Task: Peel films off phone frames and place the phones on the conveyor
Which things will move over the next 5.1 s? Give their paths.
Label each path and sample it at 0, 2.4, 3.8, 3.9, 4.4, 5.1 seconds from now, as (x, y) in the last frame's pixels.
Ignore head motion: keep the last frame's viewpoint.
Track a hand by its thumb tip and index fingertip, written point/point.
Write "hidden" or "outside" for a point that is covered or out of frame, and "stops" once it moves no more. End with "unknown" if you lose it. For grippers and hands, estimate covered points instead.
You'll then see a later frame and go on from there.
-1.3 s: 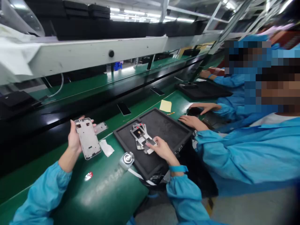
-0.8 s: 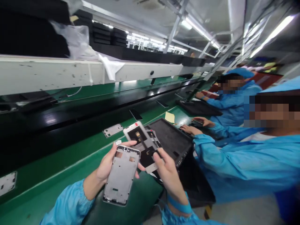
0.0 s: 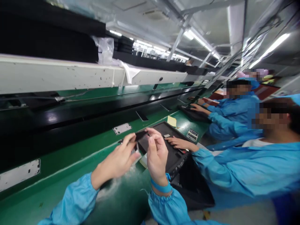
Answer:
silver phone frame: (131, 148) (105, 153) (113, 142) (112, 142) (118, 147) (122, 156)
black phone screen panel: (140, 136) (149, 155) (135, 152) (133, 151) (121, 144) (122, 155)
left hand: (138, 150)/(138, 136) (77, 125)/(102, 117) (105, 130)/(106, 122) (105, 130)/(106, 122) (117, 135)/(114, 127) (111, 126)/(129, 132)
right hand: (152, 137)/(148, 140) (151, 177)/(140, 153) (136, 169)/(130, 144) (134, 171)/(129, 145) (120, 163)/(121, 136) (135, 142)/(123, 136)

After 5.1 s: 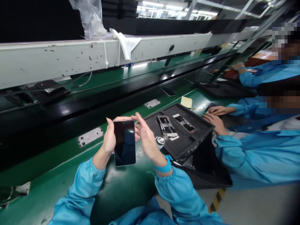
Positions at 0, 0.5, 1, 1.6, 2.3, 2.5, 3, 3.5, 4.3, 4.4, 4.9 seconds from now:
silver phone frame: (125, 144) (135, 153) (117, 136) (112, 133) (118, 139) (137, 157) (150, 109) (150, 101) (154, 98) stops
black phone screen panel: (125, 143) (135, 153) (117, 136) (112, 133) (118, 139) (137, 157) (150, 109) (150, 101) (154, 98) stops
silver phone frame: (152, 103) (152, 103) (152, 103) (152, 103) (152, 103) (152, 103) (152, 103) (152, 103) (216, 73) (200, 79) (141, 138)
black phone screen panel: (167, 127) (167, 127) (167, 127) (167, 127) (167, 127) (167, 127) (167, 127) (165, 125) (167, 123) (170, 122) (178, 117)
left hand: (110, 115)/(131, 119) (129, 129)/(141, 131) (96, 111)/(112, 113) (94, 114)/(103, 111) (95, 114)/(114, 111) (135, 128)/(149, 133) (134, 90)/(141, 92) (151, 87)/(147, 85) (165, 91)/(158, 83) (159, 88)/(150, 82) (130, 110)/(143, 109)
right hand: (138, 129)/(127, 124) (136, 129)/(139, 142) (133, 143)/(130, 156) (123, 151)/(128, 161) (137, 143)/(127, 152) (148, 138)/(130, 139) (183, 119)/(172, 116) (165, 134)/(167, 123) (171, 131)/(173, 122) (173, 128)/(174, 122) (185, 123)/(180, 128)

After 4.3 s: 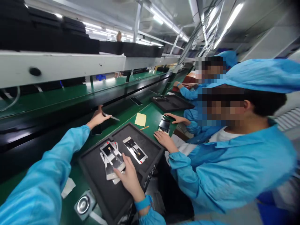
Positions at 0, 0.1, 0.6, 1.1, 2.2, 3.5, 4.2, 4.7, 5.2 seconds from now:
silver phone frame: (112, 117) (102, 120) (37, 216) (42, 218) outside outside outside outside outside
black phone screen panel: (112, 157) (114, 157) (89, 173) outside outside outside outside outside hidden
left hand: (111, 116)/(104, 107) (98, 115)/(90, 108) outside/(21, 176) outside outside unknown
right hand: (116, 169)/(120, 154) (117, 165)/(121, 154) (90, 191)/(100, 185) outside outside outside outside unknown

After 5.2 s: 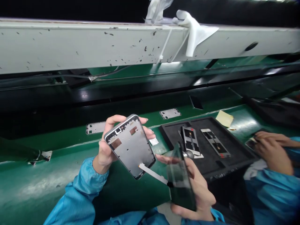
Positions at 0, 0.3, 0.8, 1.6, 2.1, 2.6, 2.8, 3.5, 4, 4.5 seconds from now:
silver phone frame: (130, 146) (134, 149) (135, 137) (135, 133) (145, 160) (148, 158) (146, 149) (130, 130) (161, 109) (161, 106)
black phone screen panel: (180, 178) (166, 169) (151, 151) (130, 132) (145, 160) (148, 158) (146, 149) (130, 130) (161, 109) (161, 106)
black phone screen panel: (191, 141) (191, 141) (191, 141) (191, 141) (191, 141) (191, 141) (191, 141) (191, 141) (191, 141) (192, 132)
left hand: (103, 140)/(124, 120) (116, 143)/(127, 118) (131, 130)/(131, 114) (141, 117)/(140, 109) (158, 130)/(163, 133) (167, 140)/(168, 138) (145, 122)/(152, 124) (113, 107)/(132, 108) (153, 83)/(165, 86) (170, 91)/(164, 90)
right hand: (169, 206)/(167, 166) (165, 196)/(166, 160) (157, 180)/(155, 147) (130, 150)/(134, 130) (181, 141)/(160, 151) (181, 140)/(157, 146) (175, 152)/(150, 151) (143, 155)/(142, 163) (195, 149)/(184, 157) (185, 138)/(195, 131)

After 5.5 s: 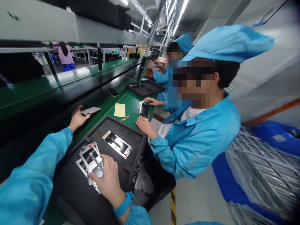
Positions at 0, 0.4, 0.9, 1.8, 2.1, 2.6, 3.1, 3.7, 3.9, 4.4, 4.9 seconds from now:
silver phone frame: (90, 111) (26, 149) (17, 179) outside outside hidden hidden outside hidden outside hidden
black phone screen panel: (92, 160) (92, 162) (74, 201) hidden hidden hidden hidden outside outside hidden hidden
left hand: (90, 115)/(84, 108) outside unknown
right hand: (91, 173)/(97, 157) (92, 174)/(97, 156) (73, 192)/(80, 189) unknown

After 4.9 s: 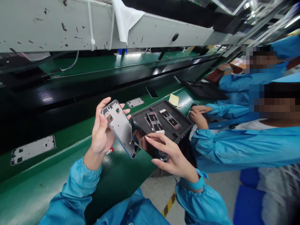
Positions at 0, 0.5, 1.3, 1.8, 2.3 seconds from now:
silver phone frame: (119, 128) (127, 131) (124, 132) (124, 137) (136, 156)
black phone screen panel: (146, 140) (139, 129) (128, 125) (124, 137) (136, 156)
left hand: (101, 110)/(111, 100) (124, 121)/(121, 110) (127, 116)/(122, 109) (127, 106)/(134, 111) unknown
right hand: (151, 160)/(145, 138) (141, 152)/(139, 124) (131, 150)/(129, 124) (138, 129)/(131, 116) (160, 126)/(147, 140)

